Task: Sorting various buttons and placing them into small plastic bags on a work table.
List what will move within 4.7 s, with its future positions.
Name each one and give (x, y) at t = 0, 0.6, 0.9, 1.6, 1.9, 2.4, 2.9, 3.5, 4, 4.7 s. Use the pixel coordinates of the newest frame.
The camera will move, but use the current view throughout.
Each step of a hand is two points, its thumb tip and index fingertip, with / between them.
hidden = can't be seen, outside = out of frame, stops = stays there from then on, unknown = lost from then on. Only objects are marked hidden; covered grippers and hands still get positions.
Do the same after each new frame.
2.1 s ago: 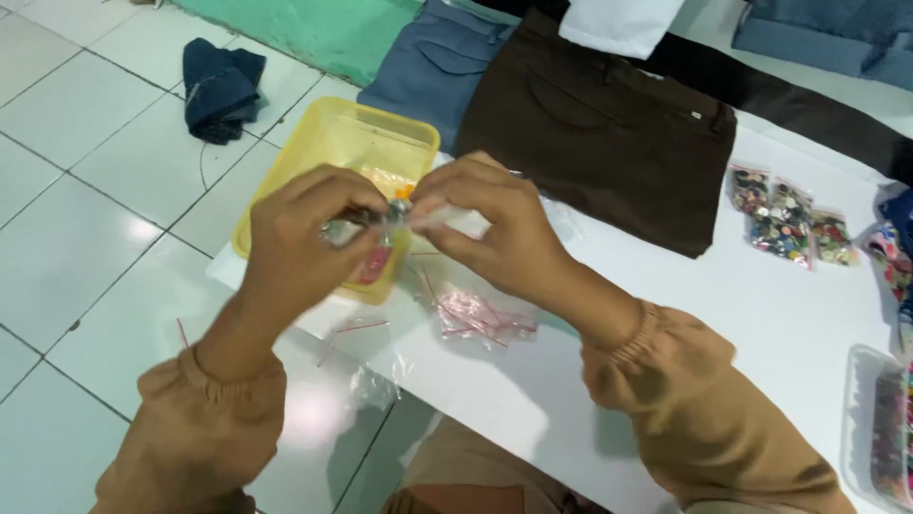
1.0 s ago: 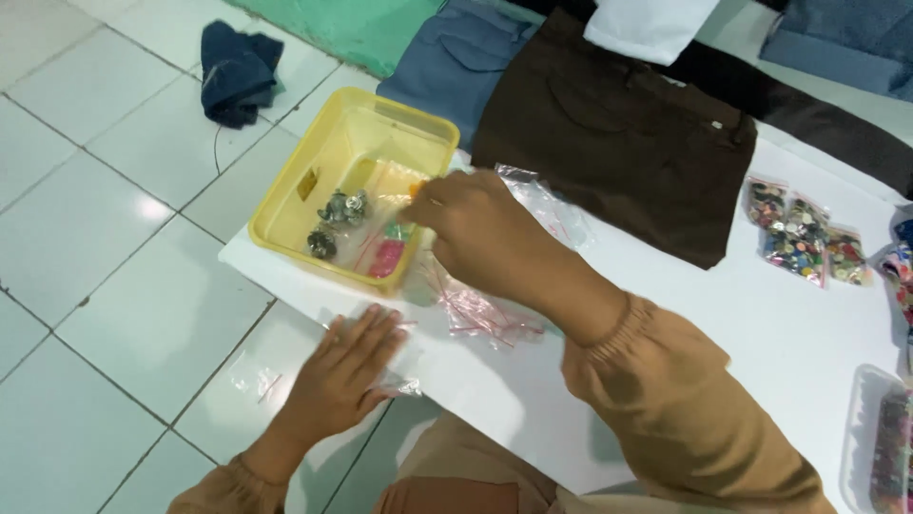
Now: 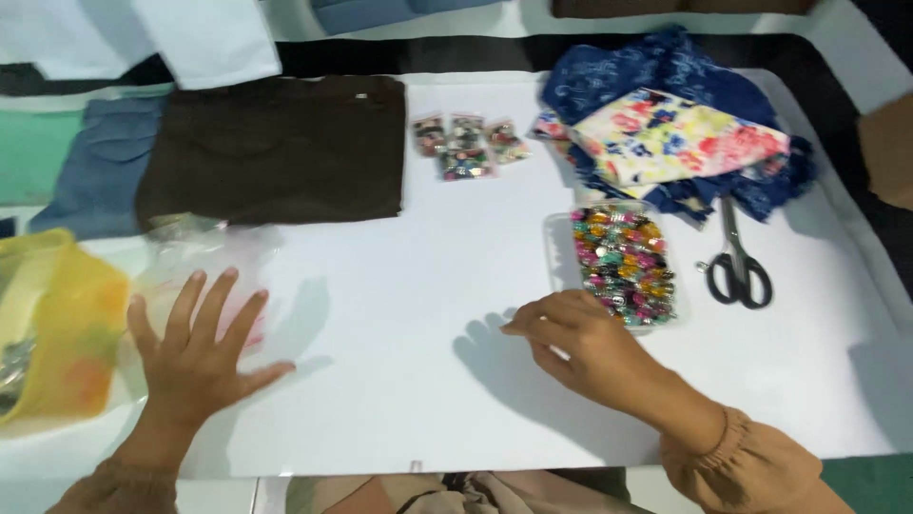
round silver button: hidden hidden hidden hidden hidden hidden (619, 218) (430, 245) (419, 247) (422, 252)
left hand: (293, 365)/(262, 297) (597, 245)/(604, 233) (600, 251)/(606, 237) (604, 244)/(607, 238) (603, 239)/(609, 233) (606, 241)/(610, 234) (586, 232)/(588, 226) (405, 252)/(404, 247) (405, 251)/(406, 244) (540, 287)/(555, 269)
right hand: (533, 338)/(508, 333) (647, 229)/(631, 215) (634, 242)/(622, 226) (630, 277)/(627, 251) (631, 257)/(620, 237) (617, 246)/(615, 230) (616, 217)/(624, 208) (436, 248)/(432, 241) (429, 249)/(425, 242) (593, 237)/(590, 218)

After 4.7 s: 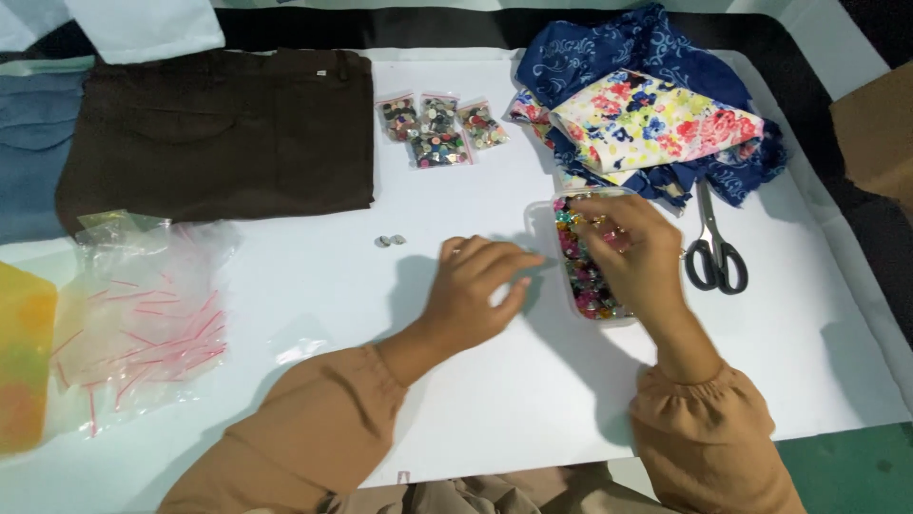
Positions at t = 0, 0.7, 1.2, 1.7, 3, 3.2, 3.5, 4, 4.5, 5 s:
round silver button: hidden hidden hidden hidden (508, 265) (429, 268) (380, 248) (383, 257) stops
round silver button: hidden hidden hidden hidden (642, 273) (630, 254) (445, 262) (399, 248) stops
left hand: (525, 281)/(540, 262) (565, 263)/(559, 253) (572, 243)/(570, 239) (560, 254)/(553, 255) (497, 263)/(502, 268) (420, 267)/(423, 273) (373, 255)/(373, 250) (373, 260)/(376, 254) (385, 266)/(402, 257) (561, 290)/(562, 286)
right hand: (578, 227)/(574, 206) (624, 270)/(612, 249) (614, 253)/(612, 243) (638, 237)/(633, 221) (646, 280)/(645, 278) (631, 255)/(634, 251) (448, 264)/(449, 254) (407, 251)/(403, 244) (418, 269)/(413, 252) (631, 262)/(623, 245)

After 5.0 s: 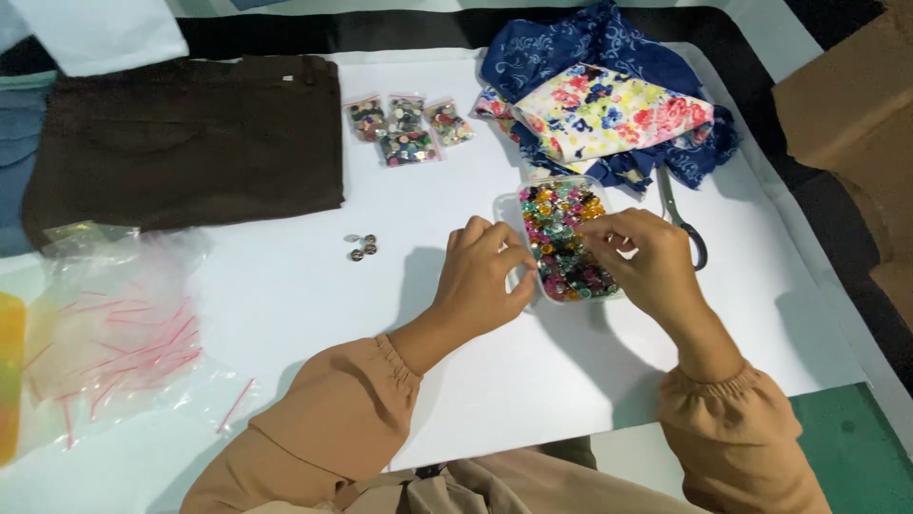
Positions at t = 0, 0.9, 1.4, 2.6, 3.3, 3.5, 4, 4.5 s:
round silver button: hidden hidden hidden hidden (515, 237) (425, 242) (363, 266) (371, 272)
round silver button: hidden hidden hidden (599, 266) (540, 249) (462, 247) (381, 253) (378, 262)
left hand: (526, 274)/(526, 270) (561, 279)/(562, 274) (557, 282)/(550, 278) (564, 278)/(561, 280) (509, 232)/(517, 238) (419, 238)/(423, 242) (357, 274)/(354, 263) (365, 273)/(366, 270)
right hand: (589, 243)/(580, 228) (583, 288)/(581, 278) (577, 293)/(580, 280) (604, 261)/(599, 254) (547, 243)/(539, 230) (466, 257)/(461, 237) (386, 261)/(381, 246) (381, 265)/(375, 257)

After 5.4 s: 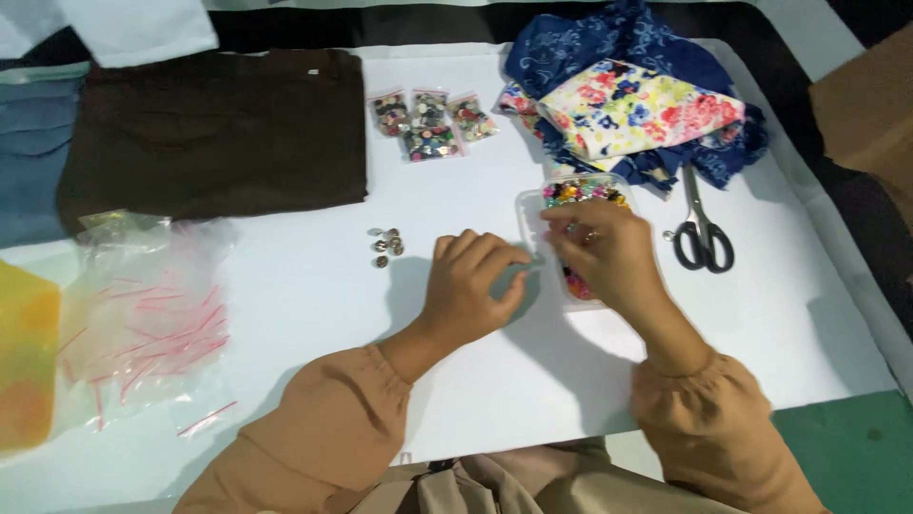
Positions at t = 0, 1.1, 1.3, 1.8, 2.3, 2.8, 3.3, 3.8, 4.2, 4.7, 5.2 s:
left hand: (520, 275)/(526, 263) (613, 246)/(616, 236) (613, 254)/(615, 246) (615, 266)/(621, 257) (490, 262)/(496, 252) (378, 280)/(380, 270) (379, 275)/(379, 267) (376, 271)/(375, 261) (365, 269)/(374, 246) (221, 295)/(207, 258) (115, 367)/(71, 321)
right hand: (554, 239)/(545, 216) (622, 244)/(621, 237) (629, 256)/(625, 247) (653, 274)/(642, 265) (554, 255)/(553, 243) (399, 256)/(402, 256) (405, 265)/(407, 263) (408, 257)/(408, 250) (412, 253)/(407, 244) (307, 303)/(286, 297) (140, 320)/(108, 311)

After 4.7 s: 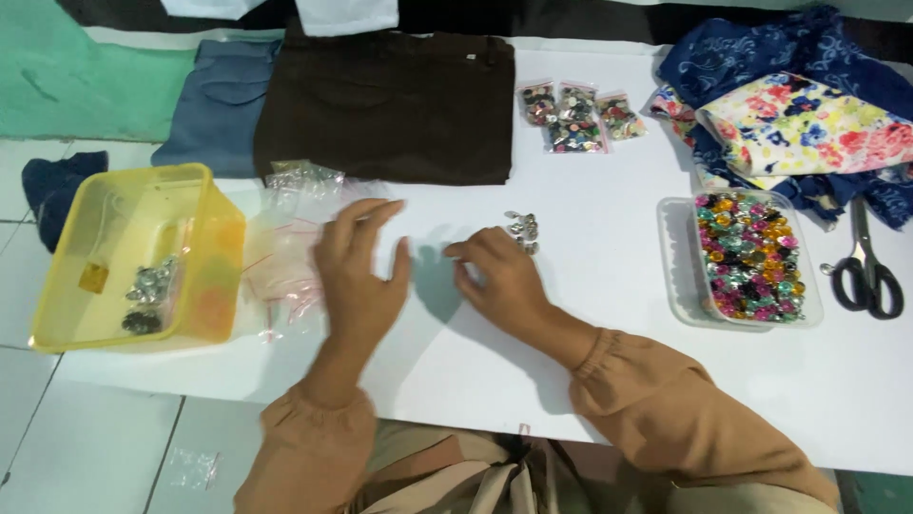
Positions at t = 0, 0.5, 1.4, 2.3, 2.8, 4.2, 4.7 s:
small clear zip bag: hidden hidden (306, 254) (481, 161) (485, 193) stops
left hand: (400, 240)/(404, 205) (290, 286)/(271, 241) (303, 260)/(298, 253) (471, 156)/(473, 154) (490, 192)/(480, 195) (518, 216)/(499, 169) (518, 212)/(498, 166)
right hand: (460, 262)/(447, 252) (318, 251)/(298, 239) (316, 234)/(316, 227) (516, 174)/(514, 156) (502, 186)/(499, 176) (544, 245)/(537, 231) (534, 246)/(527, 233)

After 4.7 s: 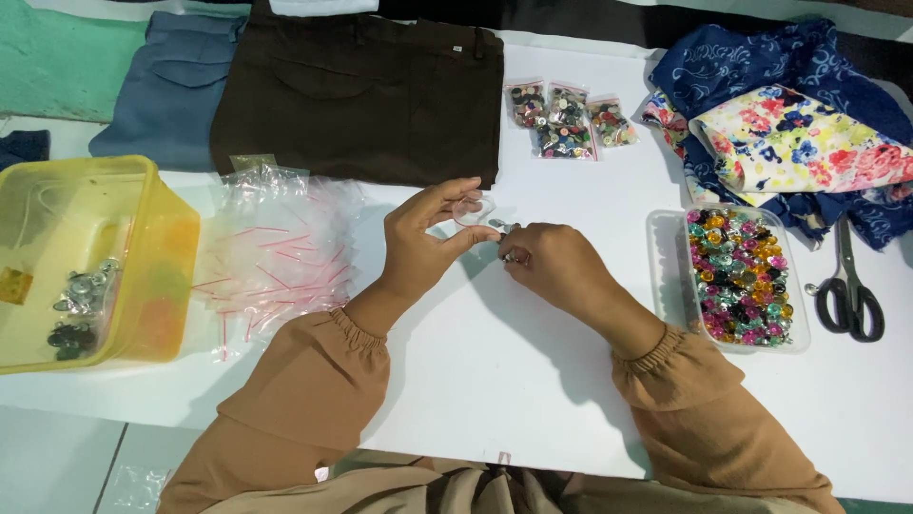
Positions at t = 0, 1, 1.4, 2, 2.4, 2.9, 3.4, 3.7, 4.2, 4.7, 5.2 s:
small clear zip bag: (468, 214) (491, 232) (477, 231) (475, 233) (479, 234) (481, 234) (482, 234) (482, 235) (481, 245) (483, 246) (473, 228)
left hand: (498, 232)/(476, 182) (512, 246)/(498, 194) (501, 242)/(492, 202) (505, 246)/(495, 204) (506, 247)/(496, 196) (510, 242)/(500, 198) (504, 251)/(500, 201) (505, 248)/(503, 198) (500, 253)/(503, 198) (504, 251)/(505, 198) (507, 235)/(488, 188)
right hand: (514, 265)/(506, 250) (521, 220)/(513, 205) (523, 249)/(510, 236) (508, 257)/(503, 246) (514, 230)/(508, 216) (522, 223)/(516, 196) (518, 241)/(510, 216) (525, 236)/(517, 227) (498, 243)/(489, 234) (502, 243)/(492, 233) (524, 216)/(511, 200)

